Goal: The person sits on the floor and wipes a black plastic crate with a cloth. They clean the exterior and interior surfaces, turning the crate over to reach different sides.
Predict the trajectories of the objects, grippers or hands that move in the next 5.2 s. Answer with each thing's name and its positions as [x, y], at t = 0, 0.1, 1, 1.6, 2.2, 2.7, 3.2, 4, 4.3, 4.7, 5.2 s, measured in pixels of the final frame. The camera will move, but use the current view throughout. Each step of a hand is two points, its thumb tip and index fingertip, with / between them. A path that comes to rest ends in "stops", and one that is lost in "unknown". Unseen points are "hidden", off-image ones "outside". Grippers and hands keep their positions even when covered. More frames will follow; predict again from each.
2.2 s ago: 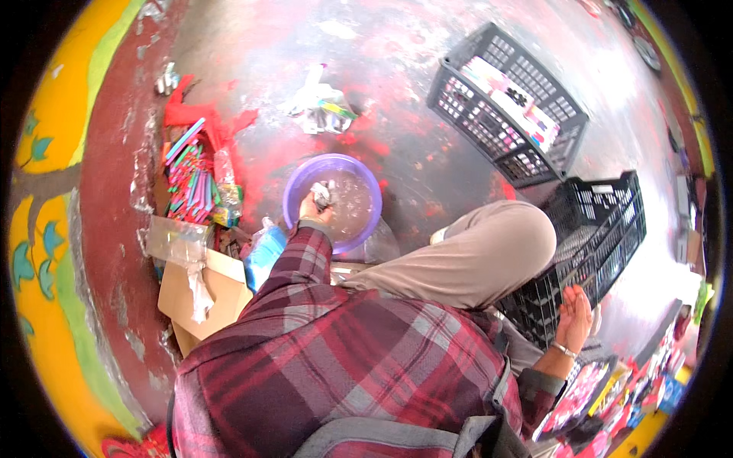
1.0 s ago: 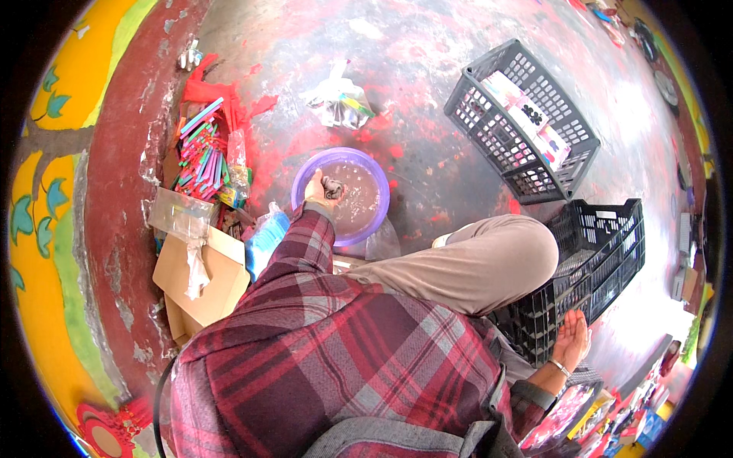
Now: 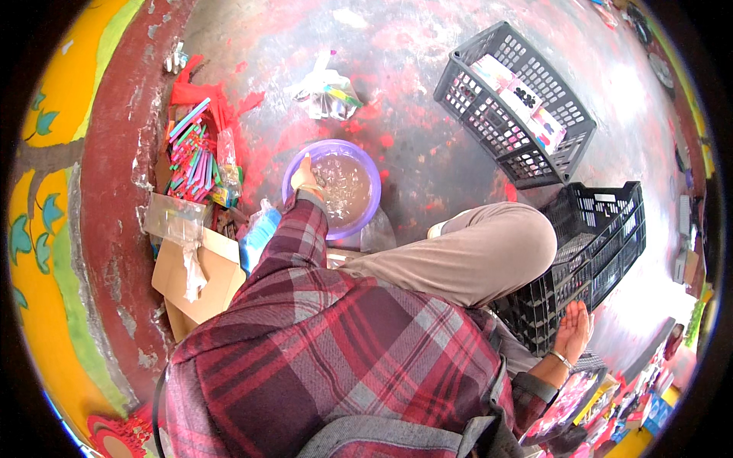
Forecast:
grey cloth: [317, 180] [316, 178] [319, 162] [315, 166] [300, 188] [585, 204] [604, 332] [658, 294] [605, 279] [612, 247] [594, 273]
left hand: [305, 151]/[313, 154] [307, 154]/[313, 156] [315, 149]/[310, 144] [310, 151]/[311, 157] [299, 174]/[299, 178] [590, 198]/[606, 184] [605, 311]/[605, 310] [661, 265]/[657, 267] [598, 222]/[594, 219] [559, 244]/[561, 223] [562, 249]/[564, 225]
right hand: [586, 312]/[582, 302] [585, 312]/[581, 303] [587, 315]/[582, 305] [587, 314]/[584, 304] [581, 317]/[578, 305] [590, 274]/[611, 257] [608, 353]/[610, 351] [656, 335]/[658, 330] [611, 300]/[620, 291] [608, 247]/[616, 248] [580, 287]/[588, 281]

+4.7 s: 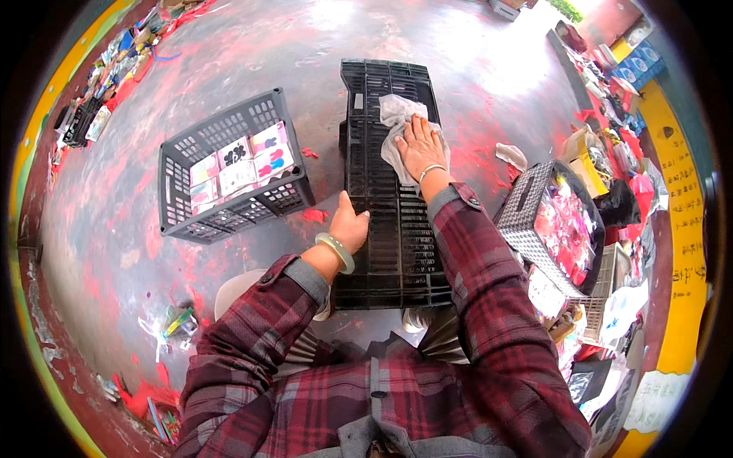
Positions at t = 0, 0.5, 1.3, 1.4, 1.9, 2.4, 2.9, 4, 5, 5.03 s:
grey cloth: [403, 128] [416, 174] [421, 123] [425, 128] [391, 156] [401, 185] [399, 191] [398, 241] [373, 205] [372, 204]
black slatted plastic crate: [389, 185] [395, 182] [396, 182] [398, 182] [394, 184] [396, 174] [393, 174] [396, 179] [392, 167] [391, 166]
left hand: [362, 210]/[345, 193] [369, 208]/[350, 188] [368, 214]/[351, 190] [372, 212]/[354, 188] [355, 227]/[338, 210] [354, 239]/[356, 230] stops
right hand: [398, 137]/[409, 120] [420, 204]/[423, 182] [434, 107]/[437, 110] [439, 118]/[441, 121] [403, 166]/[392, 162] [414, 203]/[403, 198] [404, 206]/[404, 205] [413, 257]/[406, 255] [367, 191]/[386, 184] [366, 190]/[385, 184]

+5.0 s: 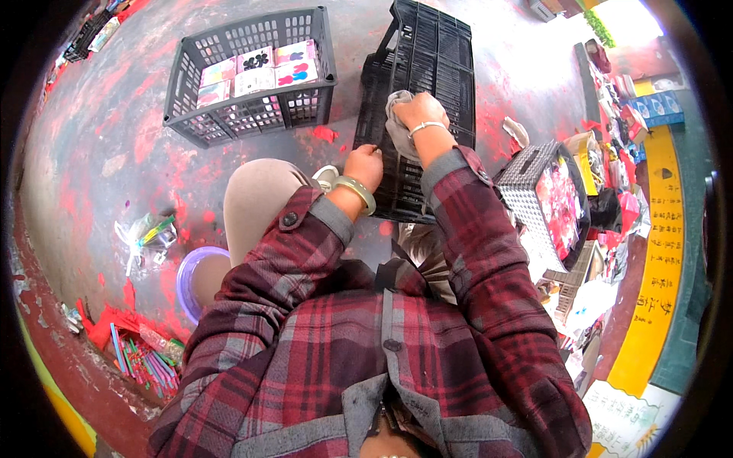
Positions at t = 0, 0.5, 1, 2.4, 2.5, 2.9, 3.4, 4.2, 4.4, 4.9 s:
grey cloth: [400, 121] [398, 143] [391, 142] [393, 153] [440, 148] [428, 151] [429, 145] [438, 179] [435, 181] [466, 181]
black slatted plastic crate: [424, 94] [420, 103] [422, 105] [420, 104] [422, 106] [425, 108] stops
left hand: [380, 150]/[376, 147] [361, 135]/[376, 141] [359, 137]/[374, 143] [372, 145]/[374, 139] [376, 144]/[377, 140] [380, 136]/[383, 132] [371, 136]/[373, 132] stops
right hand: [400, 106]/[415, 107] [396, 147]/[404, 144] [394, 148]/[405, 150] [393, 149]/[396, 146] [459, 143]/[443, 135] [422, 172]/[414, 161] [397, 171]/[402, 168] [439, 168]/[440, 174] [435, 172]/[445, 172] [431, 169]/[438, 170]

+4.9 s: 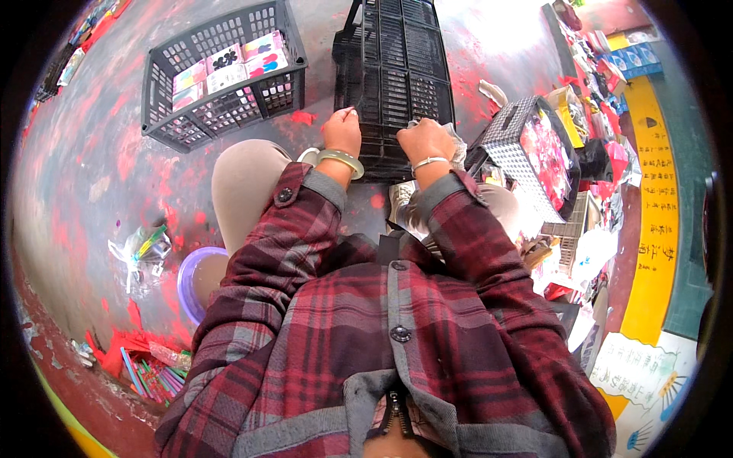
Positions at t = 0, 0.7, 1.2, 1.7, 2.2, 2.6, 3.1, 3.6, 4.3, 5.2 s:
grey cloth: [449, 140] [440, 147] [436, 153] [473, 151] [453, 128] [453, 111] [453, 113] [456, 146] [453, 141] [451, 165]
right hand: [412, 132]/[420, 133] [443, 141]/[450, 146] [438, 138]/[447, 137] [490, 138]/[487, 136] [450, 136]/[455, 138] [449, 113]/[457, 117] [449, 114]/[450, 115] [454, 143]/[459, 148] [450, 137]/[458, 137] [453, 160]/[453, 162]

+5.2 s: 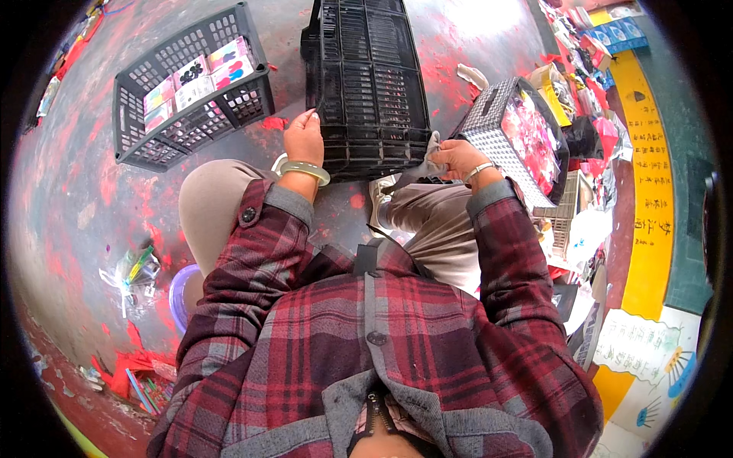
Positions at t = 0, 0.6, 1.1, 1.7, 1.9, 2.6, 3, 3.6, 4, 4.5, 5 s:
grey cloth: [427, 160] [429, 160] [411, 147] [417, 147] [404, 144] [398, 146] [401, 135] [378, 145] [394, 145] [428, 148] [464, 151]
right hand: [429, 155]/[430, 156] [436, 150]/[436, 154] [405, 127]/[408, 123] [412, 128]/[413, 123] [395, 131]/[393, 121] [393, 135]/[393, 129] [387, 169]/[383, 158] [373, 152]/[365, 140] [361, 167]/[353, 155] [477, 136]/[466, 126] [498, 150]/[488, 135]

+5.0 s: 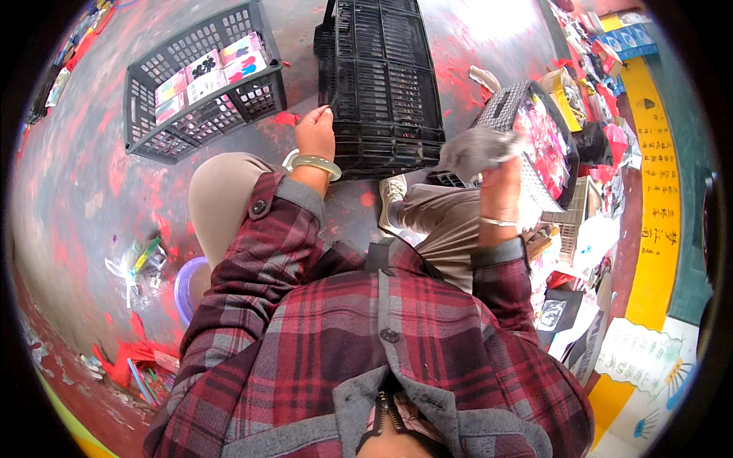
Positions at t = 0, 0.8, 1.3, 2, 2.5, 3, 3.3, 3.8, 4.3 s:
grey cloth: [475, 151] [401, 156] [511, 176] [436, 133] [414, 123] [412, 147] [406, 143] [401, 143] [420, 158]
right hand: [509, 152]/[499, 137] [412, 170]/[405, 153] [532, 170]/[524, 147] [444, 133]/[452, 131] [421, 132]/[420, 123] [410, 144]/[410, 141] [411, 140]/[413, 139] [403, 140]/[405, 137] [409, 141]/[416, 136]

